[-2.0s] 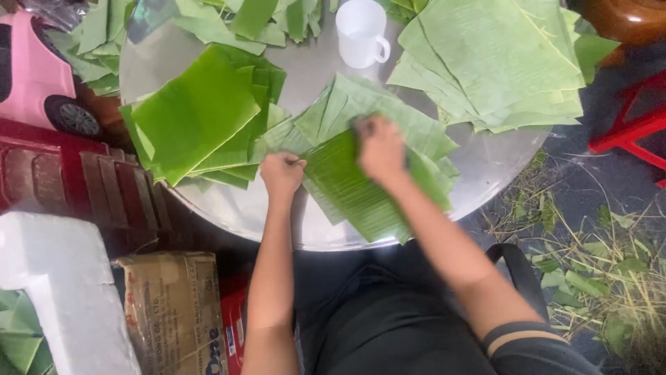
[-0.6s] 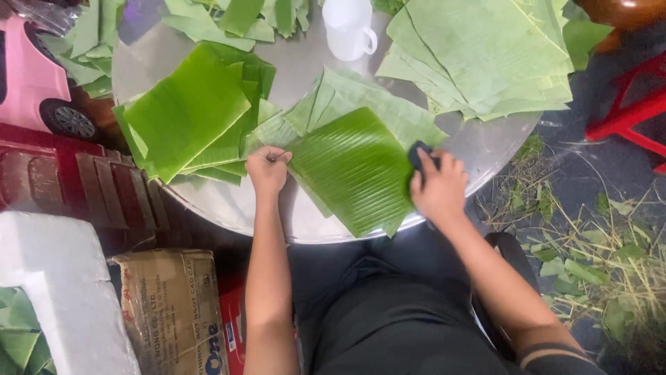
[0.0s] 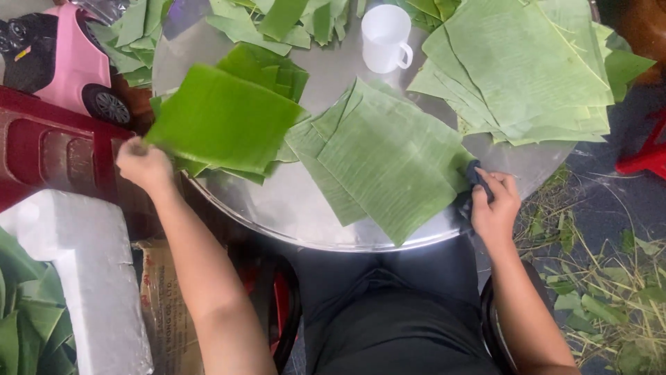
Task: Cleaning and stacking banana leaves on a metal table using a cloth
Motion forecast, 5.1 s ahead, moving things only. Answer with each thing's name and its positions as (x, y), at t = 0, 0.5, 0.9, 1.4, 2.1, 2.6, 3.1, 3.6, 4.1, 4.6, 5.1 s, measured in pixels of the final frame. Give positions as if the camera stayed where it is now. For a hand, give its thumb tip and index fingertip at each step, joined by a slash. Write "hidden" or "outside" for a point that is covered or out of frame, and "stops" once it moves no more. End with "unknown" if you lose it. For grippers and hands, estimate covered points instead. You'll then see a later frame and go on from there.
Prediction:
dark blue cloth: (476, 185) (353, 157) (373, 182) (399, 225) (344, 161) (362, 137) (396, 128) (409, 158) (421, 180) (391, 185) (378, 113)
left hand: (149, 153)/(141, 138) (323, 178)/(330, 167) (321, 183)/(329, 165) (347, 183)/(326, 162) (349, 189)/(329, 173) (348, 186)/(326, 167) (344, 183)/(325, 165) (345, 182)/(326, 168) (346, 182)/(328, 167) (401, 248)/(396, 235) (396, 240)/(393, 232)
right hand: (482, 187)/(478, 170) (337, 170)/(324, 152) (360, 200)/(348, 186) (405, 233)/(387, 232) (338, 171)/(332, 165) (353, 149)/(342, 136) (385, 134)/(380, 119) (405, 163)/(403, 144) (419, 195)/(418, 174) (377, 193)/(366, 183) (362, 120)/(352, 110)

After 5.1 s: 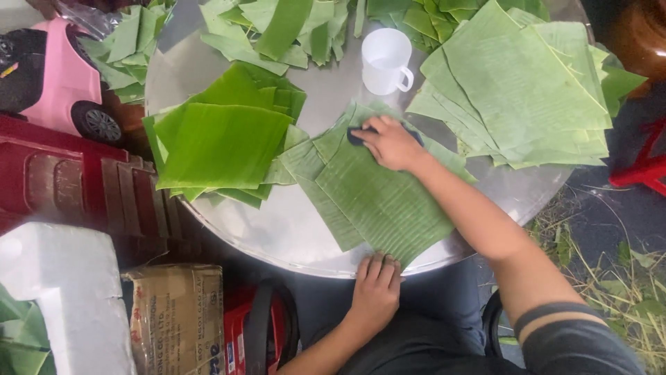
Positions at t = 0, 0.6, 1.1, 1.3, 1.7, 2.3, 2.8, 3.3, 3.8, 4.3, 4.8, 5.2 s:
dark blue cloth: (379, 136) (523, 151) (500, 171) (430, 182) (344, 186) (408, 266) (352, 189) (360, 180) (382, 209) (392, 243) (466, 222) (465, 225)
banana leaf piece: (390, 193) (475, 264) (397, 211) (384, 211) (392, 211) (386, 206) (399, 217) (399, 217) (399, 217) (399, 217) (398, 219) (395, 213)
left hand: (400, 271)/(397, 262) (373, 301)/(407, 285) (315, 175)/(321, 171) (315, 179)/(316, 176) (312, 184)/(308, 173) (309, 187)/(312, 182) (336, 219)/(326, 202) (344, 219)/(329, 210) (345, 217)/(330, 215) (345, 216)/(332, 208) (338, 197)/(329, 185) (339, 198)/(326, 179)
right hand: (363, 144)/(352, 133) (515, 135)/(511, 120) (487, 115)/(482, 88) (421, 154)/(419, 126) (326, 198)/(316, 187) (396, 280)/(387, 272) (326, 198)/(320, 189) (337, 187)/(332, 180) (371, 217)/(364, 203) (382, 253)/(373, 239) (468, 236)/(466, 223) (467, 237)/(464, 224)

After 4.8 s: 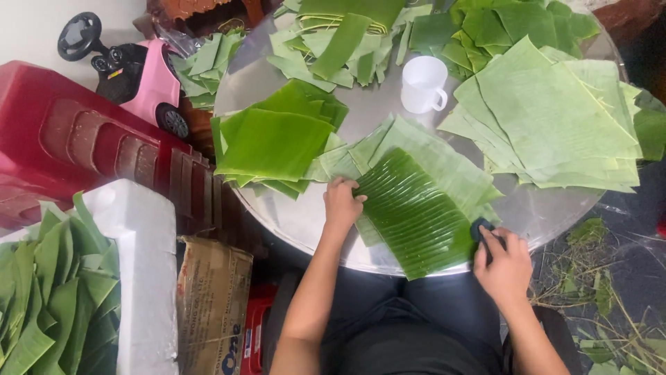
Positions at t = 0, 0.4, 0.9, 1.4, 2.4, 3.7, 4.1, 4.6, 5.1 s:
dark blue cloth: (483, 231) (482, 234) (483, 233) (486, 235) (397, 189) (381, 177) (402, 143) (409, 146) (381, 189)
banana leaf piece: (416, 214) (414, 214) (346, 146) (283, 149) stops
left hand: (365, 196)/(358, 186) (365, 199)/(356, 182) (301, 145)/(283, 135) (387, 185)/(373, 171) (359, 189)/(361, 175) (372, 197)/(360, 176) stops
right hand: (484, 245)/(483, 232) (483, 246)/(480, 233) (484, 244)/(481, 232) (491, 236)/(488, 226) (382, 197)/(374, 188) (376, 185)/(369, 176) (399, 146)/(395, 137) (405, 147)/(405, 138) (380, 189)/(375, 182)

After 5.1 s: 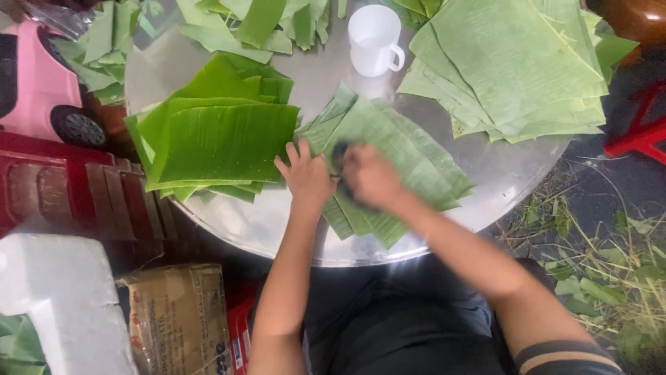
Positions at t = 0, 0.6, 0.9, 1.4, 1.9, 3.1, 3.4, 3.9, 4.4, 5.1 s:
dark blue cloth: (349, 172) (380, 176) (346, 153) (381, 201) (390, 210) (499, 215) (498, 212) (467, 196) (334, 158) (348, 192)
small banana leaf piece: (383, 172) (383, 172) (383, 172) (383, 172) (399, 176) (423, 191) (510, 260) (380, 190) (367, 183) (367, 183)
left hand: (335, 183)/(321, 162) (336, 184)/(322, 165) (331, 181)/(321, 165) (336, 184)/(321, 161) (379, 247)/(374, 234) (391, 248)/(394, 243) (385, 247)/(402, 238) (307, 163)/(304, 147) (307, 178)/(311, 167) (325, 182)/(310, 167)
right hand: (348, 173)/(340, 165) (379, 193)/(373, 178) (343, 165)/(340, 144) (379, 217)/(367, 199) (388, 222)/(380, 204) (507, 195)/(502, 183) (507, 194)/(503, 182) (472, 175)/(467, 158) (339, 165)/(326, 156) (354, 198)/(342, 191)

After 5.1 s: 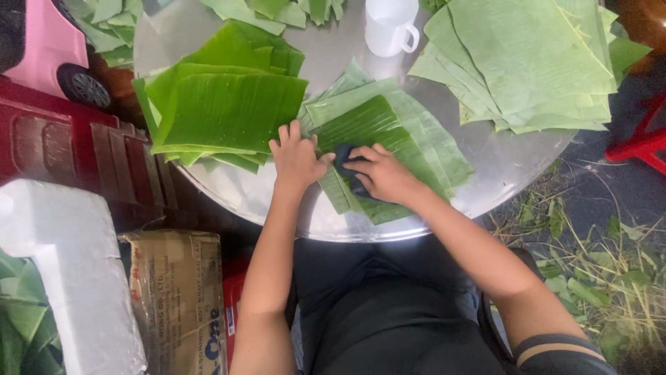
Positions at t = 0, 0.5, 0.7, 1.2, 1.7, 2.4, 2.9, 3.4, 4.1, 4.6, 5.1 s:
dark blue cloth: (352, 169) (388, 234) (397, 210) (420, 152) (391, 192) (390, 199) (387, 200) (390, 188) (399, 170) (425, 138) (465, 155)
small banana leaf piece: (377, 156) (377, 156) (377, 156) (377, 156) (377, 156) (377, 156) (377, 156) (377, 156) (377, 156) (377, 156) (383, 179)
left hand: (331, 157)/(316, 142) (336, 163)/(313, 138) (358, 180)/(339, 155) (360, 205)/(346, 171) (375, 224)/(369, 195) (374, 224)/(370, 195) (373, 227)/(369, 195) (375, 231)/(368, 196) (376, 231)/(367, 196) (377, 229)/(368, 195) (375, 218)/(389, 202)
right hand: (358, 175)/(347, 167) (395, 245)/(384, 241) (399, 210)/(386, 200) (421, 167)/(418, 150) (399, 215)/(386, 197) (396, 219)/(391, 214) (395, 219)/(387, 211) (400, 208)/(388, 197) (401, 190)/(394, 183) (420, 154)/(406, 137) (483, 141)/(466, 121)

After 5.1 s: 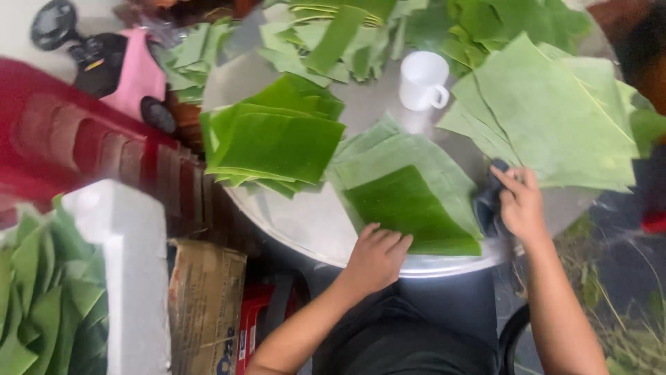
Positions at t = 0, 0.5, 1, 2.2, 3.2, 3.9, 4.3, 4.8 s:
dark blue cloth: (491, 202) (482, 199) (485, 197) (439, 226) (468, 223) (374, 169) (429, 155) (368, 167)
small banana leaf piece: (411, 214) (272, 108) (251, 134) (257, 138) stops
left hand: (400, 251)/(414, 237) (236, 126)/(222, 124) (217, 173)/(208, 150) (461, 246)/(454, 201) (384, 240)/(369, 227) (360, 201)/(344, 154) (369, 196)/(353, 163) (375, 205)/(355, 182)
right hand: (509, 190)/(493, 170) (492, 196)/(480, 179) (497, 197)/(483, 180) (451, 200)/(461, 185) (473, 203)/(475, 183) (356, 197)/(352, 161) (420, 161)/(422, 149) (365, 181)/(359, 169)

